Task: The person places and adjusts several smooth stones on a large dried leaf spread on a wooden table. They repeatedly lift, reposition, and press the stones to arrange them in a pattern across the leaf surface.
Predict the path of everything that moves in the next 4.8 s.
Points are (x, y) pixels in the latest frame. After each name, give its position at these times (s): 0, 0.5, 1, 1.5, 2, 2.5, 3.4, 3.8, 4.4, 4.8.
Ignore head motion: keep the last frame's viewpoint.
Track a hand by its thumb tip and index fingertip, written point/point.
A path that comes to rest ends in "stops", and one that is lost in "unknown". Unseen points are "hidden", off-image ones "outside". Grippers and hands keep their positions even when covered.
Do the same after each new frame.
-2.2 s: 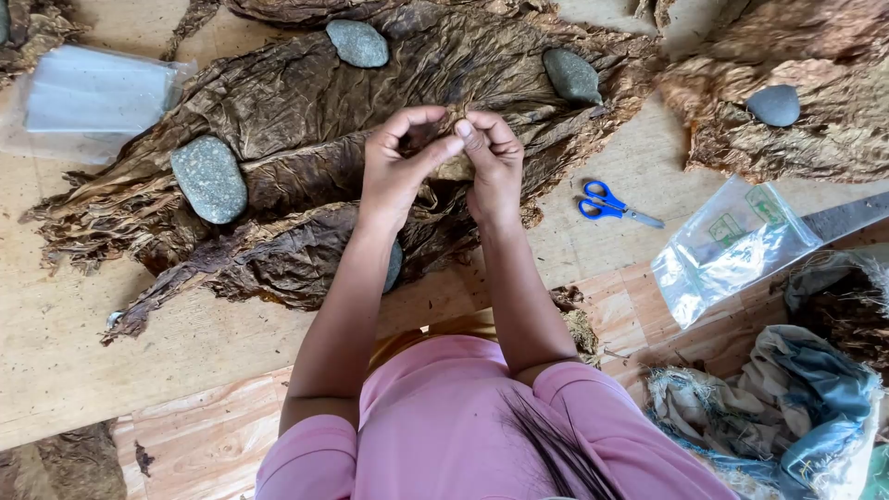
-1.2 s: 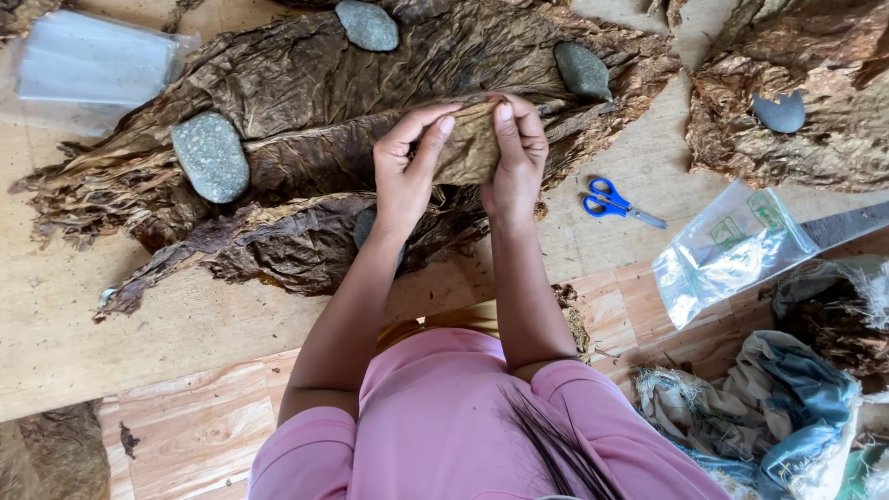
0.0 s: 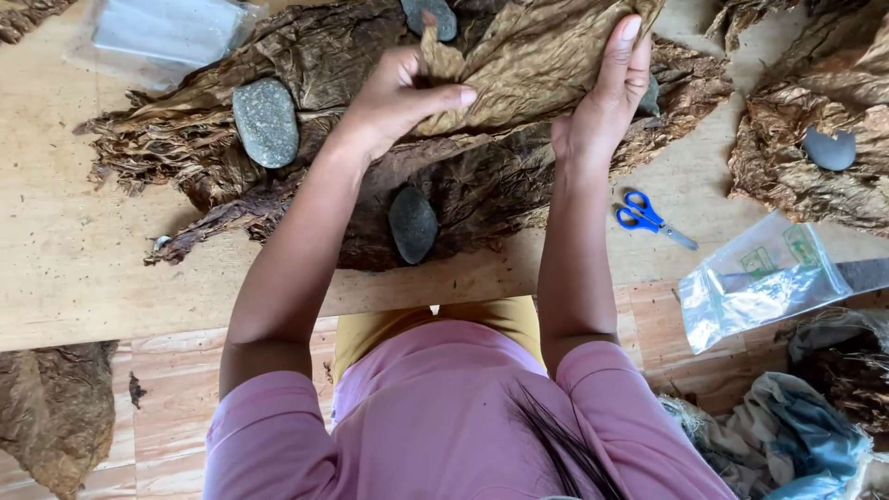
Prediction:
tan dried tobacco leaf: (493, 94) (482, 97) (488, 131) (513, 123) (496, 98) (475, 90) (490, 111) (452, 56) (443, 93) (444, 90)
left hand: (472, 102)/(464, 91) outside/(369, 50) (524, 58)/(530, 27) (553, 81)/(537, 78) outside/(477, 29) outside/(442, 22) (454, 144)/(437, 110) (418, 84)/(404, 107) (392, 36)/(381, 62) (401, 41)/(399, 60)
right hand: (632, 30)/outside (651, 41)/(631, 36) (608, 33)/(593, 30) (636, 47)/(620, 41) (534, 79)/(589, 27) (617, 65)/(620, 49) (510, 155)/(539, 101) (477, 137)/(493, 82) (488, 147)/(484, 137) (514, 133)/(508, 121)

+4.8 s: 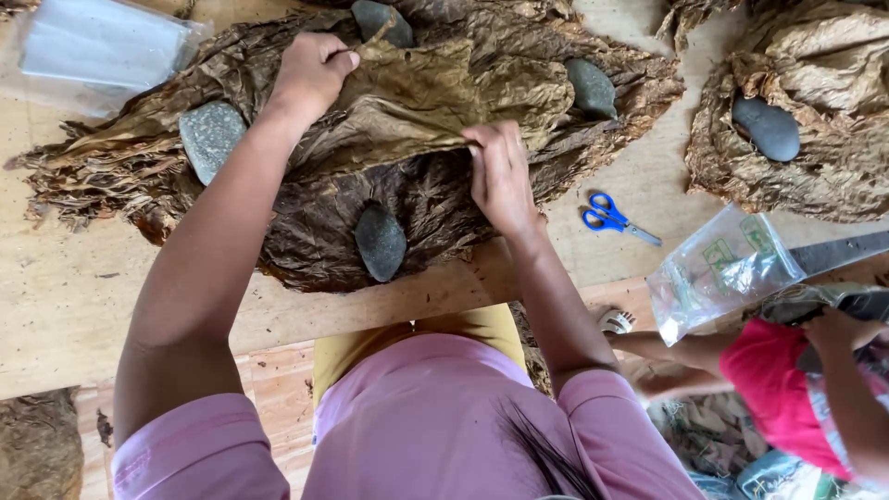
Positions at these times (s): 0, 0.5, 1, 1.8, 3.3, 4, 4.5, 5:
tan dried tobacco leaf: (403, 104) (406, 93) (434, 98) (461, 65) (387, 118) (392, 112) (391, 107) (441, 126)
left hand: (356, 55)/(355, 74) (334, 23)/(335, 44) (384, 63)/(371, 67) (379, 20)/(372, 36) unknown
right hand: (475, 146)/(468, 134) (450, 158)/(423, 164) (496, 134)/(495, 144) (565, 108)/(562, 98) (434, 147)/(424, 134) (449, 119)/(448, 118) (443, 117)/(437, 113) (442, 171)/(436, 164)

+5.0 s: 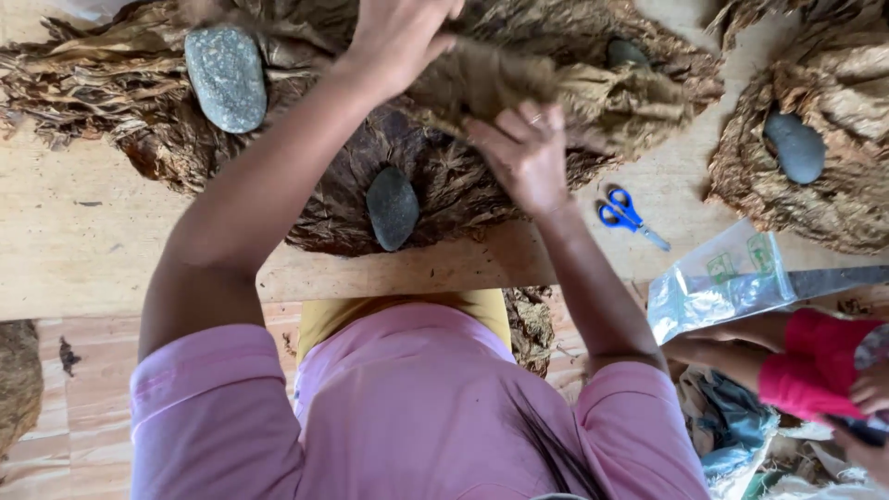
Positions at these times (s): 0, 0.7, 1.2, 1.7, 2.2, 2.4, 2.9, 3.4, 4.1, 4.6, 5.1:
tan dried tobacco leaf: (479, 83) (475, 112) (411, 119) (403, 117) (465, 119) (463, 120) (471, 126) (460, 124) (452, 125) (383, 110) (420, 113)
large speckled gray stone: (225, 78) (225, 78) (225, 78) (225, 78) (225, 78) (225, 78) (225, 78) (225, 78) (216, 75) outside (184, 66)
left hand: (445, 54)/(440, 27) (365, 113)/(398, 101) (350, 158)/(366, 148) (313, 182)/(314, 168) (298, 118)/(296, 87) (302, 152)/(288, 129) (278, 99)/(267, 126) (271, 139)/(231, 100) (289, 165)/(217, 107) (224, 110)/(138, 39) (200, 141)/(118, 56)
right hand: (474, 131)/(471, 123) (461, 166)/(471, 169) (396, 66)/(393, 64) (395, 67)/(392, 57) (320, 85)/(295, 48) (278, 86)/(276, 66) (276, 37)/(315, 61) (266, 87)/(290, 89) (241, 85)/(234, 53) outside (183, 74)/(160, 20)

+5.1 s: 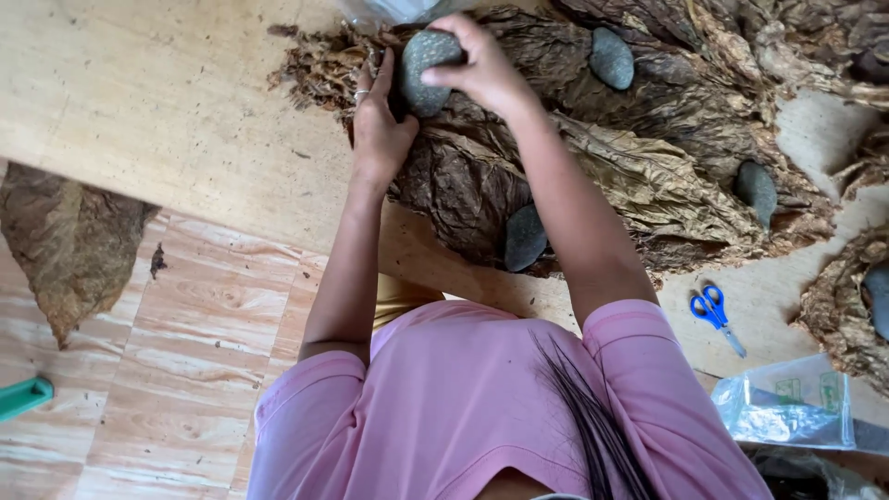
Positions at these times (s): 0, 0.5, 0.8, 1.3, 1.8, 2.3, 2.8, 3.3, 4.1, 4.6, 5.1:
tan dried tobacco leaf: (576, 160) (583, 163) (558, 155) (606, 151) (601, 148) (610, 148) (624, 156) (620, 158) (616, 159) (593, 152) (588, 152)
left hand: (404, 127)/(384, 49) (392, 110)/(383, 42) (447, 62)/(472, 41) (465, 57)/(470, 51) (463, 26)/(462, 34) (464, 7)/(458, 14) (496, 34)/(496, 27) outside (503, 20)/(497, 22) (490, 34)/(470, 34) (455, 21)/(460, 13)
right hand: (426, 76)/(428, 34) (417, 78)/(424, 16) (521, 37)/(530, 41) (508, 29)/(517, 27) (507, 39)/(501, 11) (502, 49)/(499, 66) (511, 48)/(515, 55) (510, 44)/(554, 2) (538, 61)/(556, 59) (479, 63)/(489, 55) (474, 73)/(481, 29)

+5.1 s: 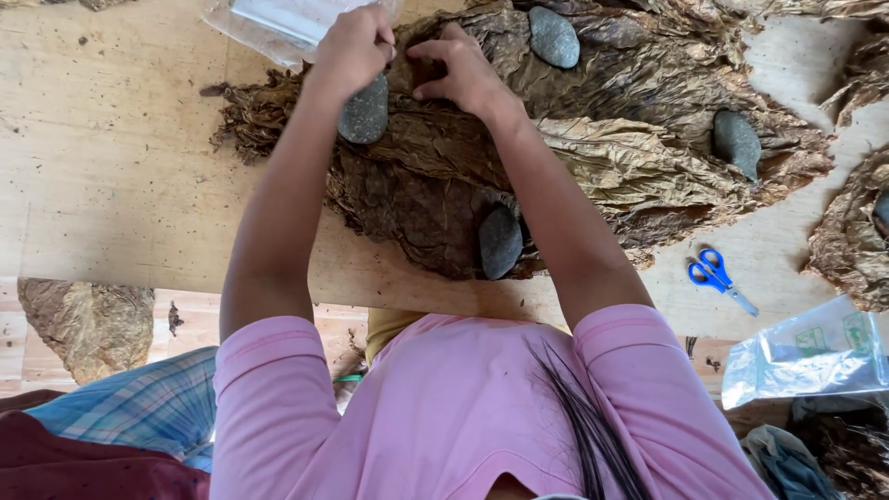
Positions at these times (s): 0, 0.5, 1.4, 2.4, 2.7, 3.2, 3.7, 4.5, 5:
tan dried tobacco leaf: (549, 150) (520, 159) (550, 158) (558, 173) (559, 174) (552, 132) (540, 138) (534, 130) (531, 131)
left hand: (385, 49)/(387, 40) (447, 98)/(460, 85) (510, 89)/(501, 108) (516, 149)/(508, 136) (517, 143)/(515, 132) (546, 64)/(546, 72) (575, 93)/(557, 71) (547, 26)/(548, 16) (550, 33)/(570, 24)
right hand: (415, 97)/(412, 51) (446, 53)/(433, 50) (525, 57)/(527, 66) (572, 124)/(580, 140) (569, 142)/(583, 152) (566, 61)/(583, 47) (537, 139)/(544, 96) (535, 146)/(545, 99) (533, 148)/(543, 100)

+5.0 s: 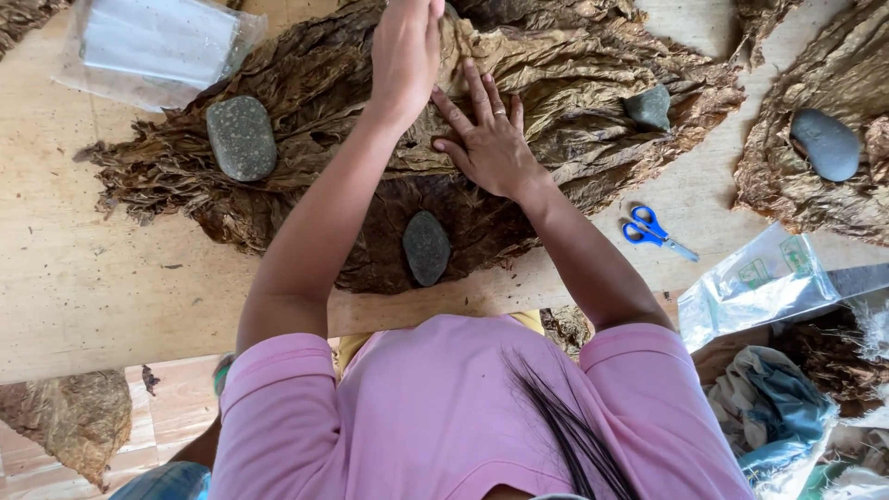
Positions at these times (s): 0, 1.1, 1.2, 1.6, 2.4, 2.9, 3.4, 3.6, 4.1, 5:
tan dried tobacco leaf: (428, 125) (467, 104) (467, 103) (456, 114) (424, 118) (411, 132) (411, 141) (413, 147) (412, 150) (435, 154)
small pale blue-gray stone: hidden outside outside (440, 16) (427, 68) (427, 68) (427, 68) (427, 68) (427, 68) hidden
left hand: (418, 19)/(433, 7) (437, 57)/(450, 47) (427, 44)/(448, 27) (414, 28)/(434, 5) (369, 168)/(371, 155) (377, 194)/(377, 169) (353, 206)/(354, 210) (364, 228)/(364, 230) (365, 236)/(370, 233) (394, 211)/(423, 200)
right hand: (435, 141)/(435, 89) (425, 17)/outside outside (427, 46)/outside (464, 156)/(463, 136) (462, 164)/(460, 150) (483, 190)/(478, 184) (479, 205)/(474, 200) (474, 206)/(470, 205) (477, 212)/(477, 206)

